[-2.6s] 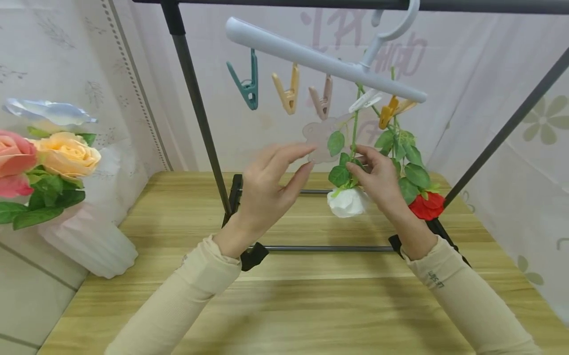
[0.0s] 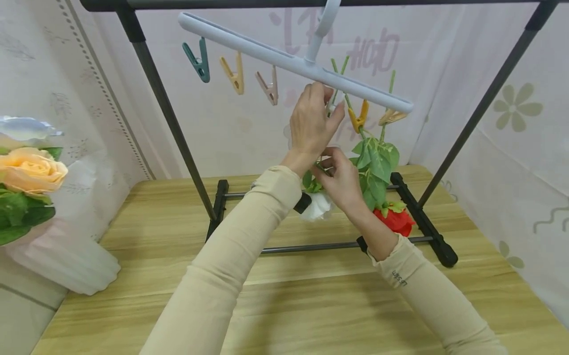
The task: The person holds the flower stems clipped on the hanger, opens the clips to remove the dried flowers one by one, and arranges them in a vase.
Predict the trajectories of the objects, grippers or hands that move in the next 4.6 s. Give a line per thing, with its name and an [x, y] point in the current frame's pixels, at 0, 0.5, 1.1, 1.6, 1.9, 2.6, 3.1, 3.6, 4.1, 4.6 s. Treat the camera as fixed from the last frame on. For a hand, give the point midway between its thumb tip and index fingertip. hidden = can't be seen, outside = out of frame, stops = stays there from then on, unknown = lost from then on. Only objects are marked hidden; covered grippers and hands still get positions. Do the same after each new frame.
white rose with stem: [316, 202] [314, 204] [319, 213] [329, 225] [334, 231] [349, 241] [361, 257] [352, 258] [334, 231] hidden
left hand: [329, 98] [327, 98] [327, 101] [327, 100] [323, 100] [298, 147] [287, 189] [270, 199] [248, 203] unknown
right hand: [308, 160] [308, 163] [309, 172] [313, 178] [313, 180] [319, 191] [315, 213] [315, 219] [325, 215] unknown

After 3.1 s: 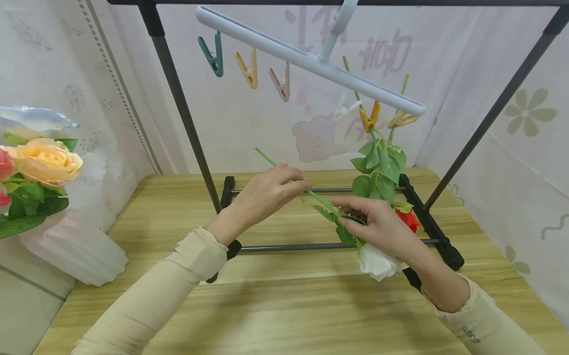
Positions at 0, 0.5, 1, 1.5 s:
white rose with stem: [373, 257] [365, 258] [346, 231] hidden
left hand: [300, 187] [283, 196] [261, 201] unknown
right hand: [328, 212] [328, 218] [339, 214] unknown

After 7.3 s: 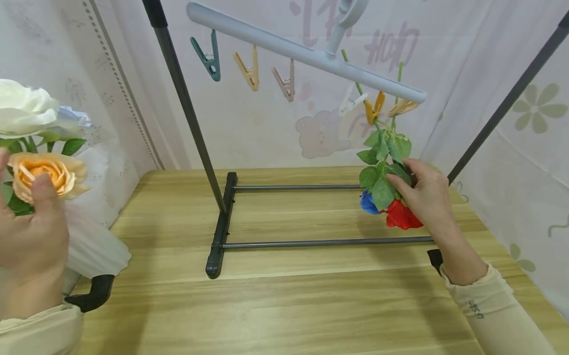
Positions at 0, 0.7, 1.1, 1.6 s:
red rose with stem: [403, 214] [397, 215] [386, 220] [378, 221]
left hand: [11, 160] [299, 147] [353, 122] [368, 111]
right hand: [386, 170] [381, 173] [370, 178] [362, 180]

